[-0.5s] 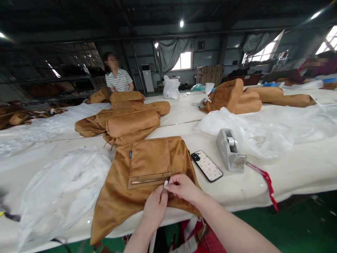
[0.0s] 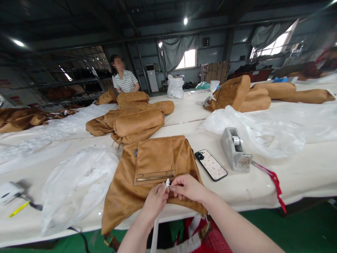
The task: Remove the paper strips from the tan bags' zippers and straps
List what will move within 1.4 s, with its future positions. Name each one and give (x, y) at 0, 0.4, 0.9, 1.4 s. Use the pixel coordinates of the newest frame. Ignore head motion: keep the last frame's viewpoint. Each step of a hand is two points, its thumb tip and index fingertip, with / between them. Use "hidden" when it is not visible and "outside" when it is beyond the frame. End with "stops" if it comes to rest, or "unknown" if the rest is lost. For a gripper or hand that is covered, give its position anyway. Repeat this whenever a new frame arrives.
small white paper strip: (167, 183) (172, 188) stops
right hand: (171, 190)/(172, 193) (171, 193)/(173, 199) (173, 177)/(174, 197) (172, 195)/(175, 200)

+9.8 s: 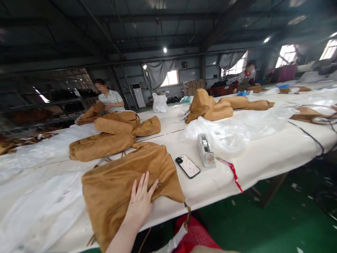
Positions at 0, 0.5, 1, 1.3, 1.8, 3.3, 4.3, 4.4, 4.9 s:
tan suede bag: (132, 188) (129, 183) (125, 178) (142, 180) (150, 183) (140, 188) stops
left hand: (149, 200)/(158, 181) (163, 203)/(164, 182) (150, 186)/(143, 167) (149, 195)/(142, 171) (50, 231)/(40, 231) (150, 203)/(153, 205) (153, 203)/(154, 199) stops

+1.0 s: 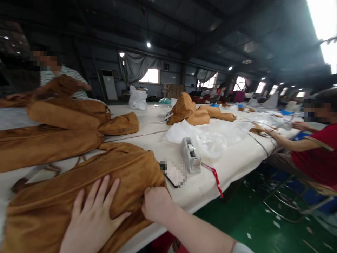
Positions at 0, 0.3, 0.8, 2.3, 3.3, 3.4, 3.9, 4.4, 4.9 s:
tan suede bag: (84, 200) (115, 198) (126, 201) (110, 211) stops
left hand: (128, 206)/(118, 179) (125, 219)/(117, 185) outside (127, 232)/(129, 232) (131, 230)/(131, 223) (130, 230)/(131, 223) (133, 229)/(131, 223) (131, 231)/(131, 224) (129, 233)/(129, 227)
right hand: (145, 203)/(149, 198) (134, 216)/(134, 219) (131, 224)/(135, 226) (138, 223)/(137, 229) (142, 224)/(137, 227) (141, 222)/(137, 227) (138, 224)/(135, 226) (135, 224)/(131, 235) (131, 222)/(135, 230)

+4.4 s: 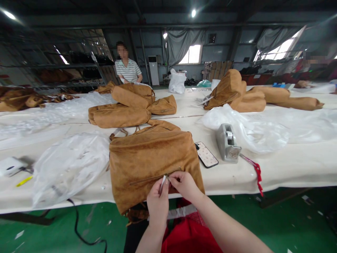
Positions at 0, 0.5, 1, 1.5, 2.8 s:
small white paper strip: (164, 182) (164, 180) (162, 183) (155, 184) (163, 181)
left hand: (167, 182)/(167, 178) (166, 182)/(166, 179) (161, 185)/(163, 180) (154, 184)/(154, 180) (166, 181)/(165, 180)
right hand: (170, 179)/(167, 184) (167, 176)/(170, 182) (169, 178)/(168, 175) (171, 175)/(169, 176) (169, 180)/(168, 183)

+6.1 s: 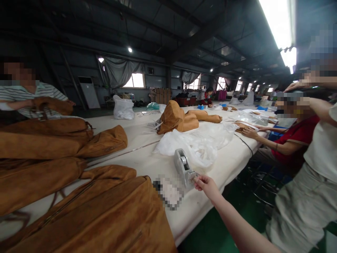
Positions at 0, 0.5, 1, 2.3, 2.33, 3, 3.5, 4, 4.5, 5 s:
right hand: (195, 178)/(197, 183) (195, 187)/(198, 190) outside unknown

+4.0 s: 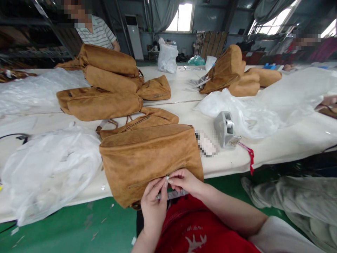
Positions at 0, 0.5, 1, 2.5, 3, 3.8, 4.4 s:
tan suede bag: (150, 158) (150, 158) (150, 158) (149, 152) (146, 149) (149, 150) (150, 151)
left hand: (165, 186)/(167, 179) (164, 186)/(166, 179) (168, 175)/(168, 169) (179, 164)/(177, 165) (177, 155)/(178, 152) (177, 158)/(176, 157) (176, 157)/(179, 153)
right hand: (168, 182)/(167, 186) (168, 176)/(172, 187) (175, 182)/(175, 183) (182, 162)/(186, 165) (185, 162)/(185, 165) (183, 180)/(182, 181) (186, 181)/(186, 183)

